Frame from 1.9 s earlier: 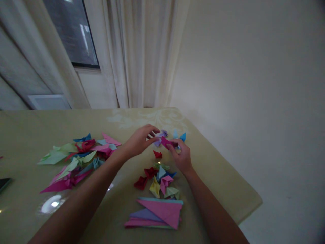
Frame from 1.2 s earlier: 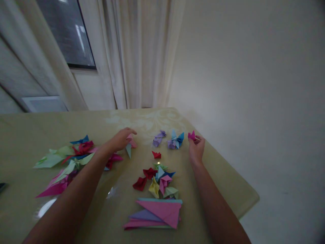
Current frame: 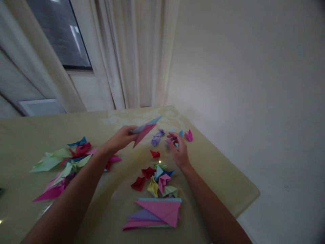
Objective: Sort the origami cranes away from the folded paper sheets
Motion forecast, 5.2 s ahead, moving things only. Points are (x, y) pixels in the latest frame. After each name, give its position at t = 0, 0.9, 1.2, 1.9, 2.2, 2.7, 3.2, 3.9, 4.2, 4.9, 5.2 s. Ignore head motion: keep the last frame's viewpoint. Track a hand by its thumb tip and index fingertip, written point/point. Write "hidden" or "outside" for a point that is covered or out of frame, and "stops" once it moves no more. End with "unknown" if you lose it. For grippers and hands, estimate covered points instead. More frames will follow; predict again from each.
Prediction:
light blue folded paper plane: (147, 124) (143, 134) (146, 133) (171, 194) (171, 210) (153, 204) stops
pink folded paper plane: (143, 133) (183, 129) (183, 130) (184, 134) (178, 136) (148, 179) (166, 217) (161, 217) stops
magenta paper crane: (115, 159) (115, 159) (115, 159) (115, 159) (115, 159) (115, 159) (115, 159) (110, 158) (116, 160) (157, 150) (164, 147)
left hand: (143, 136)/(143, 138) (141, 138)/(135, 143) (140, 139)/(137, 143) (175, 194)/(175, 184) (162, 196)/(166, 183) (137, 179)/(141, 177) (157, 200)/(153, 202) (112, 165)/(114, 163) (112, 162)/(115, 159) (115, 165)/(116, 162) (106, 170)/(110, 170)
right hand: (168, 139)/(169, 133) (185, 131)/(181, 134) (185, 131)/(183, 135) (183, 132)/(181, 136) (177, 134)/(176, 139) (151, 175)/(154, 173) (166, 144)/(164, 147) (161, 148)/(161, 152) (157, 151)/(158, 155) (161, 145)/(161, 144) (166, 140)/(166, 138)

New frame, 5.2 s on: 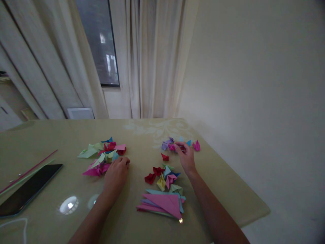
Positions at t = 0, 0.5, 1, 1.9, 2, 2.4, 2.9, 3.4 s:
light blue paper crane: (115, 157) (115, 157) (128, 160) (155, 167) (154, 165) (174, 144) hidden hidden
red paper boat: hidden (153, 171) (157, 161) (158, 162) (158, 163) (159, 163) (159, 163) hidden
yellow paper boat: hidden hidden hidden (109, 156) (109, 156) (109, 156) (120, 149) (136, 147)
light green paper crane: (101, 159) (101, 159) (101, 159) (101, 159) (101, 159) (115, 160) (132, 160) (149, 161)
left hand: (125, 164)/(128, 165) (152, 170)/(153, 173) (118, 161)/(118, 160) (152, 168)/(155, 164) (149, 165)/(151, 159) (111, 158)/(113, 154) (119, 152)/(116, 154) (141, 158)/(143, 155)
right hand: (174, 145)/(174, 144) (154, 173)/(152, 170) (162, 158)/(162, 158) (156, 165)/(153, 164) (159, 162)/(156, 161) (176, 144)/(181, 136) (167, 150)/(168, 145) (158, 162)/(157, 153)

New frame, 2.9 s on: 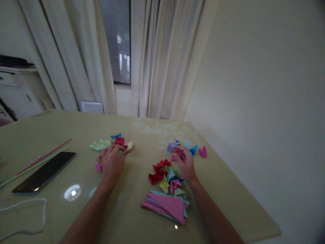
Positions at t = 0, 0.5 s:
yellow paper boat: (130, 146) (145, 146)
light green paper crane: (139, 158) (156, 161)
left hand: (127, 148)/(124, 150) (150, 157)/(151, 155)
right hand: (174, 153)/(175, 148) (165, 163)/(164, 155)

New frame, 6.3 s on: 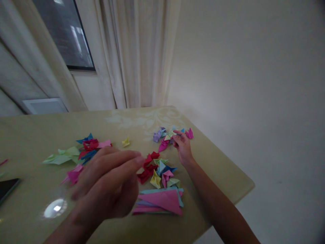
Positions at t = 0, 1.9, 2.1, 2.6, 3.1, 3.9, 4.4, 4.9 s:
yellow paper boat: (125, 143) (125, 143) (132, 144) (147, 147) (155, 155) (147, 169) stops
red paper boat: (105, 150) (105, 150) (105, 150) (105, 150) (115, 148) (130, 146) (156, 151) (157, 151)
right hand: (172, 135)/(173, 132) (171, 137)/(172, 133) (170, 137)/(171, 133) (163, 144)/(162, 138) (163, 146)/(158, 148) (155, 152)/(153, 152) (161, 147)/(159, 147) (159, 147)/(156, 145)

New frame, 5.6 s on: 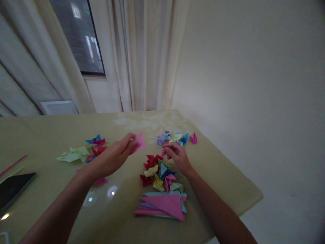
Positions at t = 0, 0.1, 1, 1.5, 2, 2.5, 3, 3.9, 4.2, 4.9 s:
pink folded paper plane: (138, 142) (142, 148) (178, 205) (180, 226) (174, 236) (177, 236) hidden hidden hidden (158, 217)
stack of folded paper planes: (163, 206) (163, 206) (175, 208) (173, 226) (166, 232) (165, 224) (111, 170) (116, 170) (129, 184) (156, 217)
left hand: (139, 144)/(137, 147) (146, 156)/(146, 147) (172, 230)/(171, 194) (166, 236)/(173, 207) (163, 234)/(169, 212) (172, 210)/(174, 206) (124, 166)/(121, 161) (134, 171)/(122, 179) unknown

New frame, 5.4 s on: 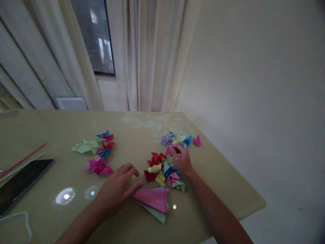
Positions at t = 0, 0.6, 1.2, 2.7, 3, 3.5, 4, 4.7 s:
large magenta paper crane: (101, 168) (132, 161) (170, 138) (175, 137) stops
light pink paper crane: (94, 162) (94, 162) hidden (131, 167) (143, 171) (170, 149) (164, 152) (164, 150)
red paper crane: (107, 146) (107, 146) (107, 146) (107, 146) (107, 146) (123, 144) (132, 148) (135, 146)
left hand: (141, 184)/(137, 177) (128, 164)/(130, 163) (117, 156)/(114, 149) (131, 161)/(131, 152) (135, 166)/(141, 156) (124, 159)/(126, 153) (124, 160)/(127, 152) (131, 158)/(137, 150)
right hand: (170, 147)/(168, 149) (165, 152)/(163, 151) (171, 147)/(170, 139) (154, 168)/(152, 156) (149, 173)/(147, 176) (176, 143)/(175, 140) (166, 149)/(165, 149) (164, 150)/(162, 150)

